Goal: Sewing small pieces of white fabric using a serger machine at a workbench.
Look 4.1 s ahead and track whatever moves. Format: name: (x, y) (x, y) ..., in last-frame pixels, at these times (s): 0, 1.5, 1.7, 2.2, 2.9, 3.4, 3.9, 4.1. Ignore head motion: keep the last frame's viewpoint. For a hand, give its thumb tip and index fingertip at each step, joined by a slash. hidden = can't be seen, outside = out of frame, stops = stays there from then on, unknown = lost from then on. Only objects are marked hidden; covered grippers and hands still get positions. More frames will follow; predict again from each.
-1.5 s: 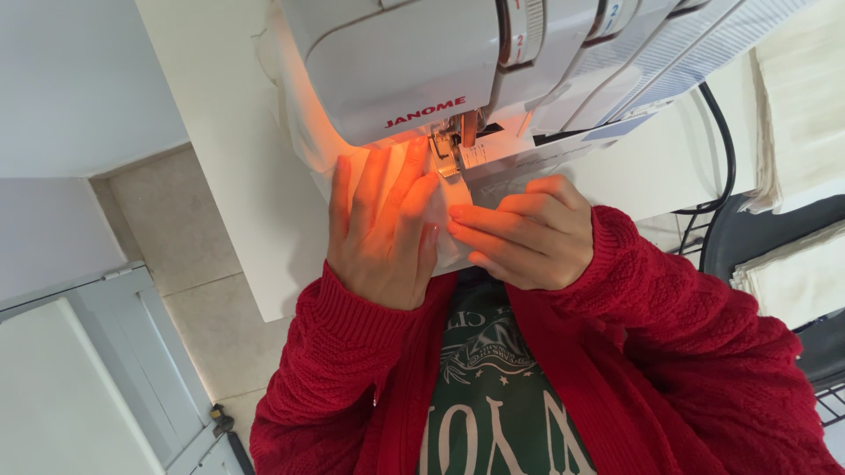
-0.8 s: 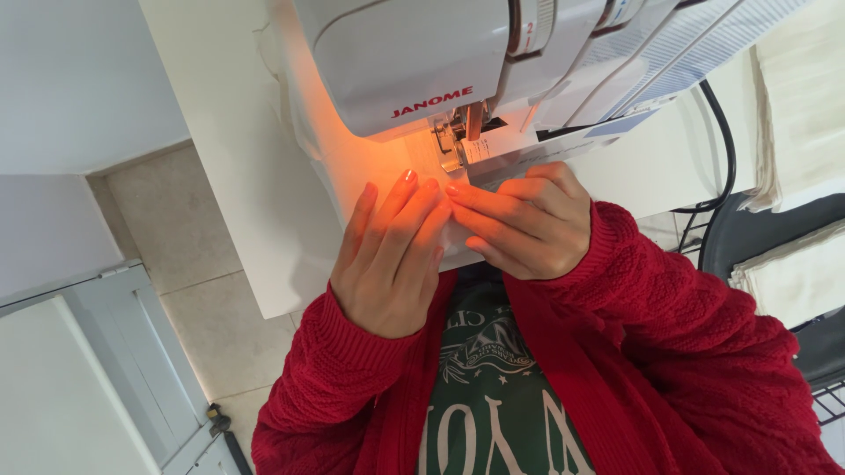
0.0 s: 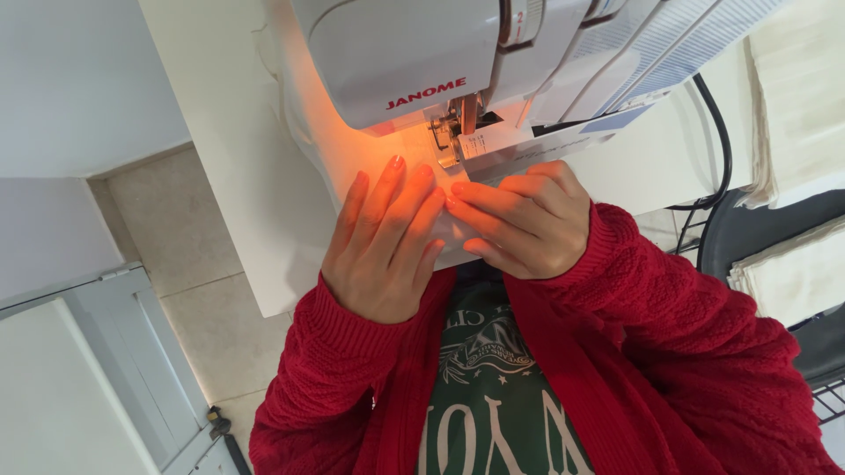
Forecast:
small white fabric piece: (376, 169) (350, 147) (346, 144) (339, 141) (334, 139) hidden hidden hidden
small white fabric piece: hidden hidden hidden hidden hidden hidden (802, 159) (817, 170)
left hand: (440, 233)/(435, 193) (434, 218)/(431, 172) (433, 219)/(429, 171) (434, 217)/(426, 161) (434, 210)/(419, 150) (348, 226)/(326, 182) (295, 146)/(296, 131) (239, 164)/(246, 156)
right hand: (463, 233)/(458, 201) (551, 226)/(551, 188) (598, 214)/(592, 182) (643, 202)/(635, 181) (668, 195)/(659, 177) outside (779, 249)/(805, 246) (769, 233)/(802, 233)

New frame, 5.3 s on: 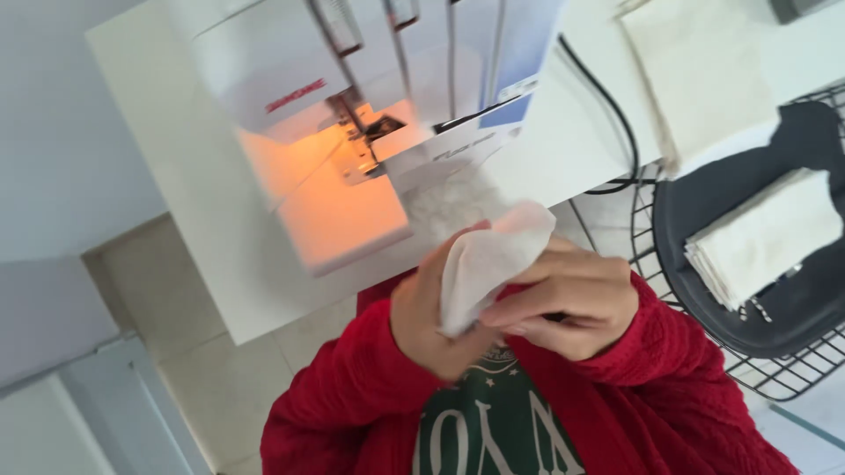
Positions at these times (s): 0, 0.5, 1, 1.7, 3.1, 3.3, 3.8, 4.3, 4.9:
small white fabric piece: (488, 261) (362, 259) (344, 306) (340, 265) (302, 222) (301, 218) (301, 211) (289, 208) (289, 210)
left hand: (501, 326)/(491, 235) (335, 274)/(359, 235) (235, 334)/(275, 317) (302, 317)/(277, 273) (346, 257)/(339, 195) (345, 249)/(339, 191) (339, 244)/(337, 185) (333, 245)/(330, 195) (332, 241)/(328, 193)
right hand: (513, 324)/(510, 318) (473, 238)/(445, 223) (464, 273)/(457, 264) (360, 213)/(369, 193) (345, 171)/(367, 160) (345, 170)/(367, 161) (346, 170)/(368, 164) (347, 231)/(353, 234) (360, 234)/(350, 220)

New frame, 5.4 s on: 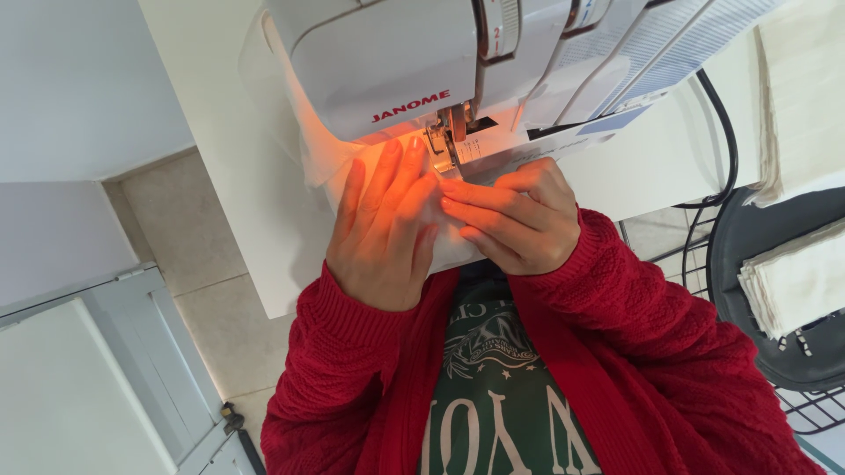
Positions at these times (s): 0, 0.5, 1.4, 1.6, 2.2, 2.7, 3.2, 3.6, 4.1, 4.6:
small white fabric piece: (391, 193) (388, 191) (386, 184) (386, 184) (383, 181) (382, 180) (382, 175) (380, 170) (374, 164) (368, 160)
left hand: (434, 232)/(429, 176) (424, 229)/(430, 174) (417, 207)/(437, 188) (417, 206)/(437, 187) (408, 207)/(434, 184) (413, 202)/(438, 189) (405, 215)/(439, 191) (411, 216)/(441, 193) (408, 218)/(446, 195) (425, 232)/(438, 184)
right hand: (465, 226)/(446, 205) (463, 233)/(443, 203) (469, 246)/(452, 213) (465, 244)/(451, 212) (467, 245)/(452, 210) (465, 241)/(453, 204) (465, 238)/(449, 197) (464, 236)/(450, 195) (464, 232)/(450, 185) (463, 227)/(449, 173)

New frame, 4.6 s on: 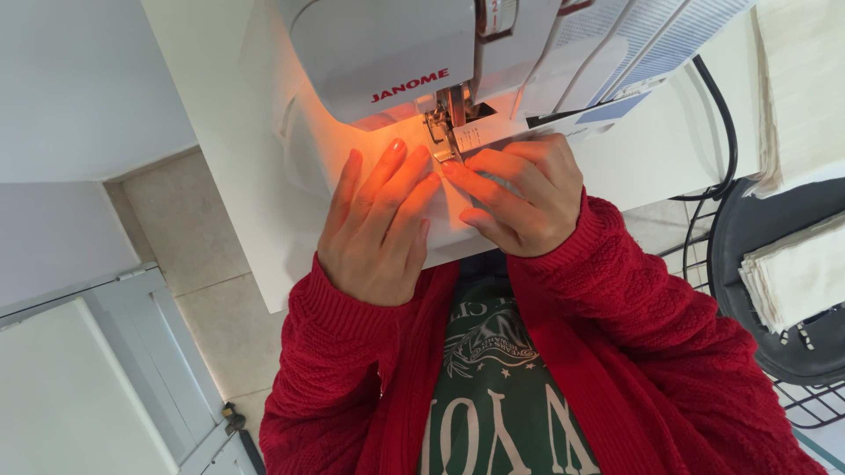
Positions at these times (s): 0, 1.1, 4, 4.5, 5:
small white fabric piece: (363, 152) (335, 128) hidden hidden hidden
left hand: (421, 223)/(434, 175) (424, 201)/(426, 135) (520, 333)/(540, 306) (512, 325)/(533, 306) (608, 309)/(641, 249)
right hand: (460, 218)/(446, 164) (551, 237)/(534, 176) unknown

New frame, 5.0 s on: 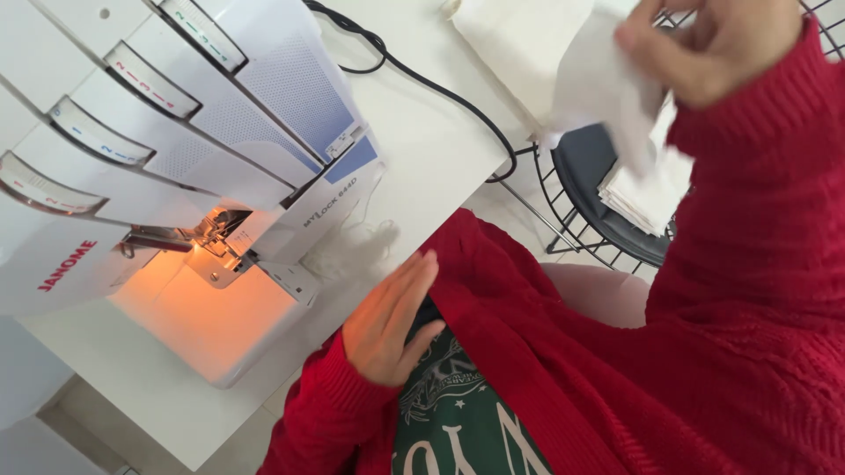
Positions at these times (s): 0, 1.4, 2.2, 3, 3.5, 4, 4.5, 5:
small white fabric piece: (607, 86) (221, 367) (219, 373) (215, 370) (211, 372) (219, 361) (209, 358) (210, 356)
left hand: (450, 326)/(436, 268) (135, 410)/(89, 407) (281, 364)/(244, 319) (288, 365)/(236, 317) (282, 374)/(234, 318) (298, 349)/(236, 321) (255, 359)/(231, 333) (247, 365)/(230, 328)
right hand: (617, 58)/(627, 51) (269, 300)/(316, 295) (260, 302)/(248, 294) (264, 305)/(251, 294) (258, 307)/(242, 299) (267, 317)/(251, 286) (284, 319)/(251, 332) (297, 322)/(273, 338)

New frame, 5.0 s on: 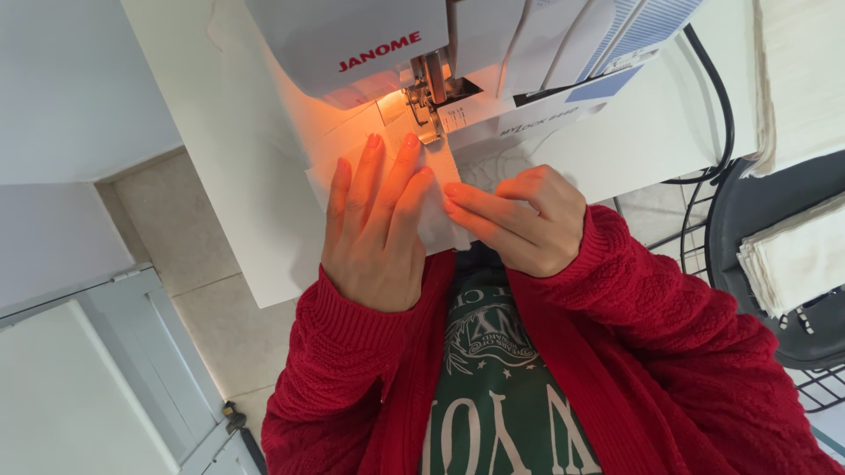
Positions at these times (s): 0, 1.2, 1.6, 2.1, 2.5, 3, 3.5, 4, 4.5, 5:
small white fabric piece: (383, 191) (372, 169) (364, 157) (361, 150) (360, 143) (357, 140) (353, 139) (347, 133) (335, 125) (324, 117)
left hand: (406, 219)/(423, 172) (395, 200)/(404, 143) (387, 194)/(397, 133) (384, 187)/(393, 119) (377, 176)/(389, 110) (389, 203)/(411, 170) (392, 208)/(416, 175) (390, 200)/(408, 160) (386, 192)/(404, 148) (385, 192)/(399, 136)
right hand: (474, 202)/(452, 204) (469, 185)/(452, 190) (466, 180)/(452, 186) (478, 169)/(450, 177) (483, 156)/(447, 163) (453, 177)/(438, 174) (470, 168)/(450, 169) (467, 162)/(448, 155) (471, 161)/(447, 148) (513, 184)/(489, 159)

